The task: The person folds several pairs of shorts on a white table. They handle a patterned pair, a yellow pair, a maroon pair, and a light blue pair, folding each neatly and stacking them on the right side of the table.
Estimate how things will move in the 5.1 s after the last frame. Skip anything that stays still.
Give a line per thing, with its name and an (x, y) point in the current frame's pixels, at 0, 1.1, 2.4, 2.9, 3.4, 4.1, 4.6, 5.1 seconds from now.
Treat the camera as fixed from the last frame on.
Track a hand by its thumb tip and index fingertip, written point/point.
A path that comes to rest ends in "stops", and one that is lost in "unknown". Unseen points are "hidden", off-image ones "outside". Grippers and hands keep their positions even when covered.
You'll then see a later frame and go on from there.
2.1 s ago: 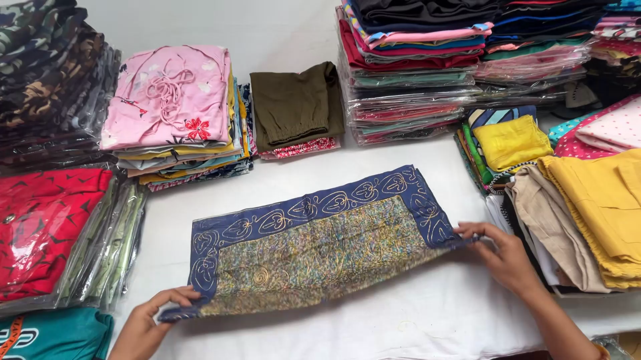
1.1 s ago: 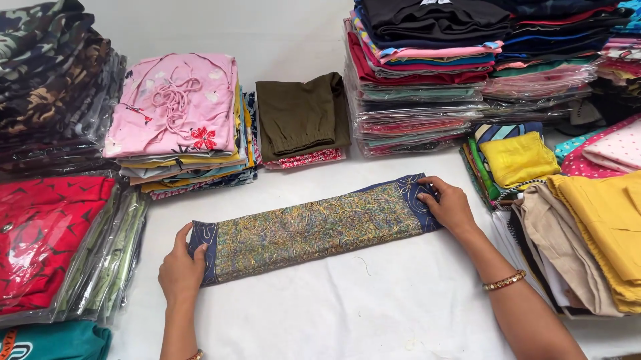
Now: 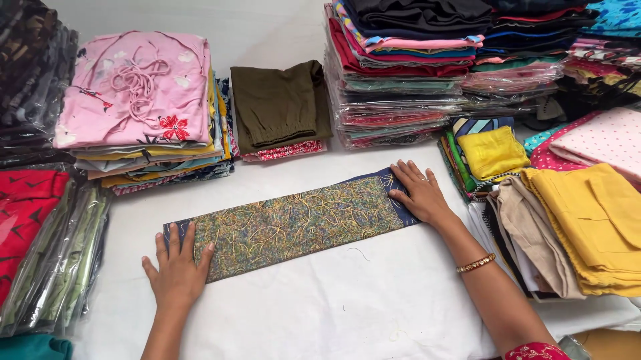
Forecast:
navy and gold patterned cloth: (298, 225) (301, 228) (300, 227) (300, 227) (300, 227) (317, 226) (302, 230) (233, 263)
left hand: (211, 246)/(191, 226) (185, 229)/(182, 226) (207, 252)/(187, 229) (294, 231)/(282, 202) (209, 243)/(188, 219) (228, 237)/(213, 213) (340, 262)/(333, 223) (210, 202)/(247, 194)
right hand: (389, 193)/(392, 165) (399, 169)/(404, 166) (402, 199)/(405, 173) (334, 224)/(325, 193) (394, 198)/(396, 168) (396, 203)/(407, 169) (405, 195)/(405, 162) (258, 222)/(249, 170)

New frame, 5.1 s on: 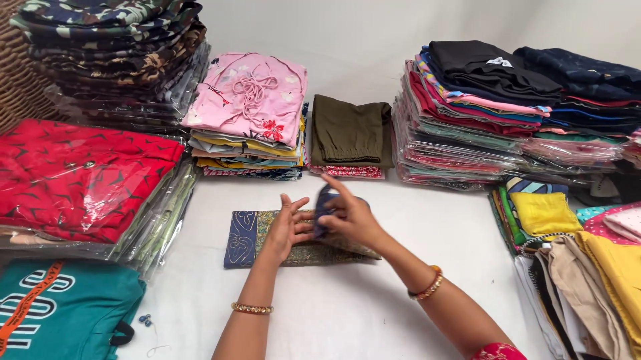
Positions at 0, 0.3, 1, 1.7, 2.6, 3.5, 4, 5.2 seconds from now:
navy and gold patterned cloth: (306, 240) (302, 238) (306, 236) (295, 238) (293, 233) (316, 209) (326, 218) (381, 219)
left hand: (283, 196)/(308, 200) (298, 225)/(289, 192) (271, 226)/(253, 191) (243, 234)/(242, 208) (253, 231)/(234, 236) (269, 211)/(248, 174) (276, 216)/(264, 199) (280, 225)/(279, 199)
right hand: (322, 220)/(326, 176) (339, 229)/(340, 195) (361, 258)/(349, 230) (346, 260)/(350, 238) (349, 241)/(349, 219) (362, 234)/(362, 211) (350, 255)/(345, 234) (484, 223)/(502, 199)

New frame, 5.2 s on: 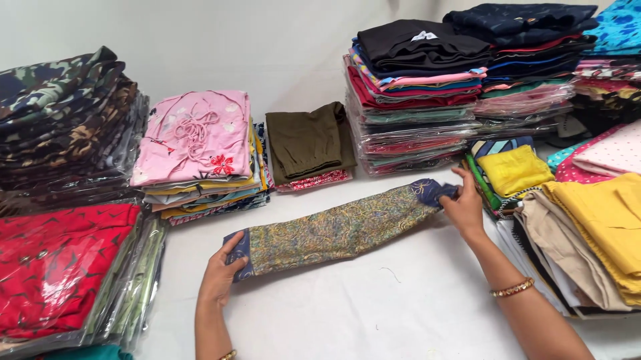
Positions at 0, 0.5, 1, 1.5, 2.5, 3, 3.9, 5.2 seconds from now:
navy and gold patterned cloth: (335, 230) (331, 235) (317, 243) (292, 253) (284, 250) (273, 250) (329, 218) (352, 238)
left hand: (248, 260)/(242, 233) (238, 268)/(229, 247) (250, 269)/(231, 248) (244, 266)/(227, 247) (243, 251)/(243, 268) (228, 253)/(226, 260) (273, 235)/(273, 217) (351, 261)/(345, 233)
right hand: (445, 197)/(455, 168) (430, 211)/(430, 206) (407, 206)/(405, 188) (321, 263)/(308, 252) (256, 289)/(244, 260) (334, 266)/(321, 235) (381, 214)/(378, 209) (357, 246)/(348, 219)

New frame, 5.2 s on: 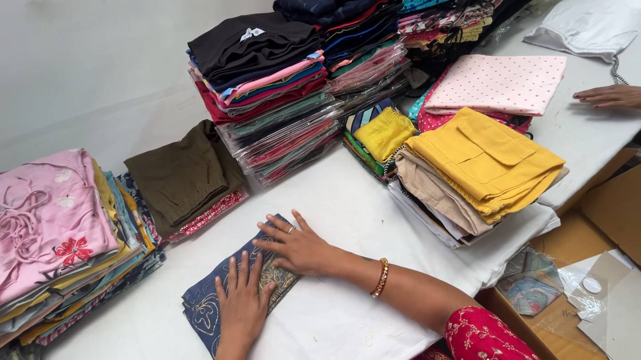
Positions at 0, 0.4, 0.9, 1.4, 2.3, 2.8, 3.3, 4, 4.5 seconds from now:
navy and gold patterned cloth: (240, 283) (240, 283) (237, 284) (198, 332) (206, 314) (207, 313) (210, 320) (198, 329) (216, 302)
left hand: (274, 282)/(259, 254) (270, 289)/(252, 260) (264, 284)/(244, 259) (202, 277)/(222, 265) (202, 305)/(198, 285) (248, 331)/(221, 278) (251, 337)/(220, 275) (238, 299)/(211, 256) (240, 281)/(200, 266)
right hand: (273, 265)/(254, 242) (293, 230)/(289, 201) (292, 248)/(285, 221) (234, 317)/(205, 280) (275, 297)/(249, 296) (278, 298)/(255, 297) (245, 284)/(231, 244) (253, 279)/(223, 239) (261, 264)/(246, 241)

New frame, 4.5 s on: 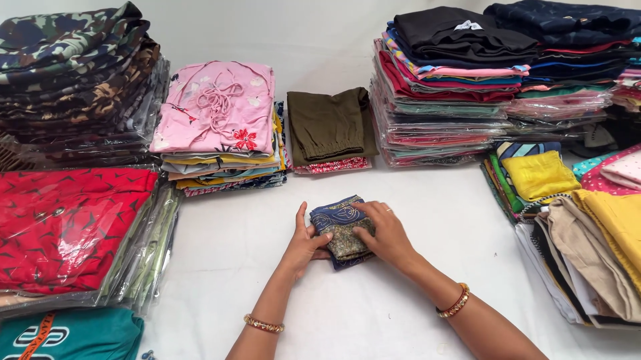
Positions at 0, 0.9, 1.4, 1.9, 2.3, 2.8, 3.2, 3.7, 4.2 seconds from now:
navy and gold patterned cloth: (343, 232) (578, 106) (530, 178) (550, 178) (557, 137) (539, 172) (542, 160) (532, 163) (534, 168)
left hand: (330, 233)/(301, 204) (330, 235)/(328, 226) (332, 238)/(331, 230) (331, 238)/(332, 231) (331, 237)/(333, 231) (332, 237)/(335, 231) stops
right hand: (355, 230)/(355, 204) (601, 127)/(629, 95) (558, 184)/(570, 186) (578, 197)/(585, 188) (586, 148)/(594, 133) (573, 188)/(586, 171) (521, 181)/(525, 168) (521, 168)/(542, 156) (499, 184)/(527, 168)

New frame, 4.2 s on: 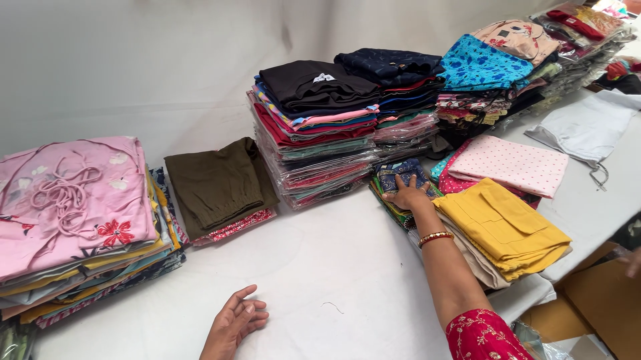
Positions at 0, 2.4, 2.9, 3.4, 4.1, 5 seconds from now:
yellow cargo shorts with striped drawstring: hidden hidden hidden hidden (262, 315) (245, 280)
right hand: (382, 195)/(396, 175) (271, 323)/(249, 298) (275, 326)/(255, 302) (271, 317)/(250, 297) (294, 258)/(282, 241) (349, 238)/(335, 233)

